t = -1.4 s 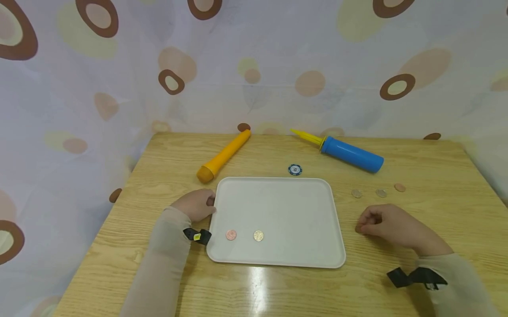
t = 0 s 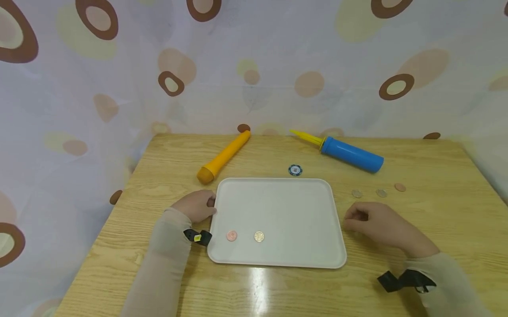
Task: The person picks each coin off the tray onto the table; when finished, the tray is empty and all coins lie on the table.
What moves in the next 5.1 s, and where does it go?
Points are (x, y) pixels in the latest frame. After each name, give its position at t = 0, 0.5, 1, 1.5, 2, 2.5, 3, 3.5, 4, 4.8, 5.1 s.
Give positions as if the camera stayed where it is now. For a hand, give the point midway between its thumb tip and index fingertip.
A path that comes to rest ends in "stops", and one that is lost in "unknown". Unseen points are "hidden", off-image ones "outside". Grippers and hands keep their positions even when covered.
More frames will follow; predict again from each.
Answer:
gold coin: (259, 236) (259, 236) (259, 236) (258, 237) (261, 241) (264, 243) (281, 237) (314, 229) (343, 226) (387, 222) (386, 221)
right hand: (345, 219) (307, 225) (277, 236) (266, 239) (267, 237) (269, 238) (285, 234) (317, 224) (346, 220) (387, 217) (388, 216)

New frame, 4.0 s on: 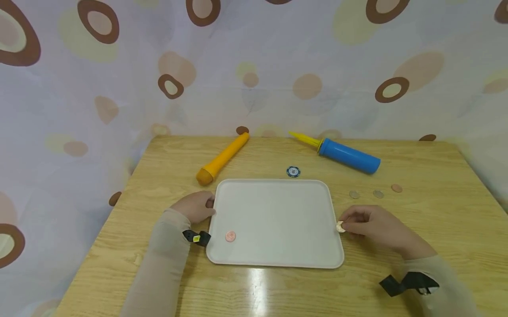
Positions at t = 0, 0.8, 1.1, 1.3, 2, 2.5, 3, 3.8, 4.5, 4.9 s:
gold coin: (341, 226) (384, 222) stops
right hand: (343, 221) (384, 218) (385, 217) (384, 217) (345, 214) (296, 227) (266, 236) (236, 239) stops

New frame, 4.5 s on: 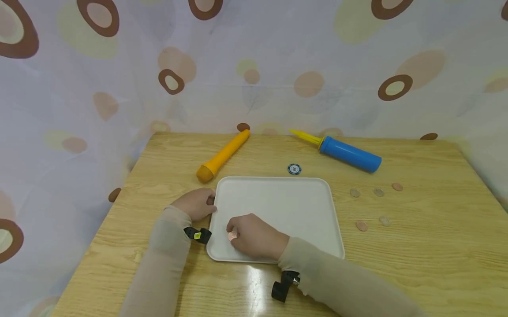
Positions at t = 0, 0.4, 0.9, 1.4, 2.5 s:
shiny copper coin: (233, 235) hidden hidden hidden (356, 218)
right hand: (237, 232) (240, 235) (254, 233) (282, 228) (357, 214)

